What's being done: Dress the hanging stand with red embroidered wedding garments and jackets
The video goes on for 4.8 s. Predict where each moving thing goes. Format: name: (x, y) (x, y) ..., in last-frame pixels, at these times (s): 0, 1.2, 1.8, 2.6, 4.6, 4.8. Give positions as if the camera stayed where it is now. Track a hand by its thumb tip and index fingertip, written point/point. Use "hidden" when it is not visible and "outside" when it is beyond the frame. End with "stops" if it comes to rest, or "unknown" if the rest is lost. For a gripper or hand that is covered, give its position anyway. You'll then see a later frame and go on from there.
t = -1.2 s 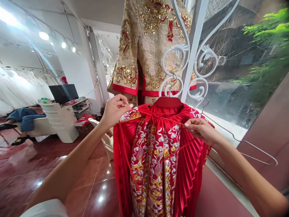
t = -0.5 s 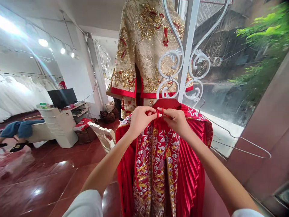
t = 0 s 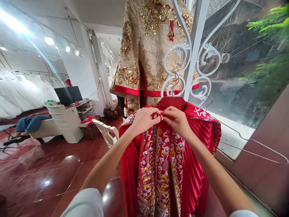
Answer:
red pleated embroidered skirt: (165, 163) (166, 162) (162, 160) (164, 151) (163, 147) (163, 147)
left hand: (159, 117)/(159, 118) (155, 122)/(152, 121) (164, 123)/(164, 120) (159, 117)/(157, 114) unknown
right hand: (162, 117)/(160, 117) (173, 135)/(181, 138) (185, 119)/(179, 121) (191, 116)/(179, 120) unknown

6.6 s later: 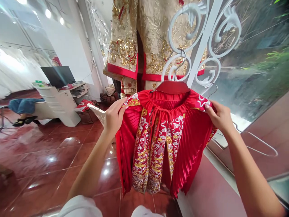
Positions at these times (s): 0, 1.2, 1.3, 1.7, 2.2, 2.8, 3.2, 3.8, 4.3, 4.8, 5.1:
red pleated embroidered skirt: (159, 140) (156, 136) (157, 137) (163, 139) (165, 141) (165, 137) (164, 131) (163, 131) (163, 134) stops
left hand: (125, 107)/(127, 99) (149, 142)/(150, 138) (159, 150)/(158, 142) (169, 165)/(171, 154) (162, 142)/(161, 140) (157, 172)/(158, 170) (159, 164)/(160, 166) (156, 164)/(160, 166) (157, 165)/(161, 165) (156, 164)/(158, 168) (155, 162)/(156, 164)
right hand: (206, 105)/(203, 104) (173, 143)/(174, 135) (169, 146)/(169, 137) (182, 146)/(178, 142) (174, 146)/(173, 139) (182, 136)/(191, 126) (159, 165)/(160, 170) (157, 162)/(160, 167) (160, 161)/(160, 166) (160, 159)/(161, 168) (160, 140)/(159, 148)

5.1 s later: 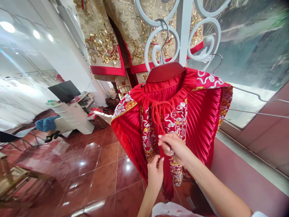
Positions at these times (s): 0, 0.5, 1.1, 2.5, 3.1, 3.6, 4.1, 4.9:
red pleated embroidered skirt: (168, 128) (169, 133) (165, 132) (163, 133) (168, 133) stops
red jacket with gold embroidery: hidden hidden hidden hidden (241, 216) (184, 194) (141, 188) outside
left hand: (162, 158)/(163, 159) (160, 156)/(162, 159) (149, 140)/(151, 133) (158, 147)/(159, 150) (185, 216)/(167, 157) (129, 148)/(132, 142) (87, 157)/(89, 147) (76, 200)/(79, 190)
right hand: (159, 136)/(160, 145) (154, 116)/(153, 123) (178, 112)/(178, 114) unknown

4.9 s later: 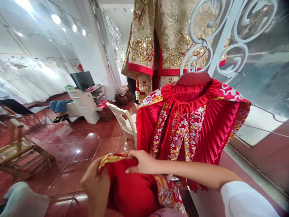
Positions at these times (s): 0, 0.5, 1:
red jacket with gold embroidery: (135, 190) (129, 146) (123, 113)

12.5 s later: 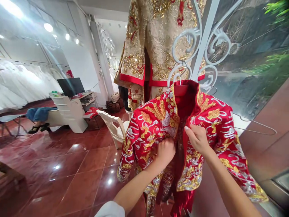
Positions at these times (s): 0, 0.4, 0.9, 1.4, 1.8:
red jacket with gold embroidery: (176, 142) (179, 134) (176, 128) (172, 132) (172, 130)
right hand: (186, 128)/(196, 139) (174, 123)/(177, 129) (180, 146)/(180, 149) (191, 184)/(188, 182) (184, 200)/(183, 187)

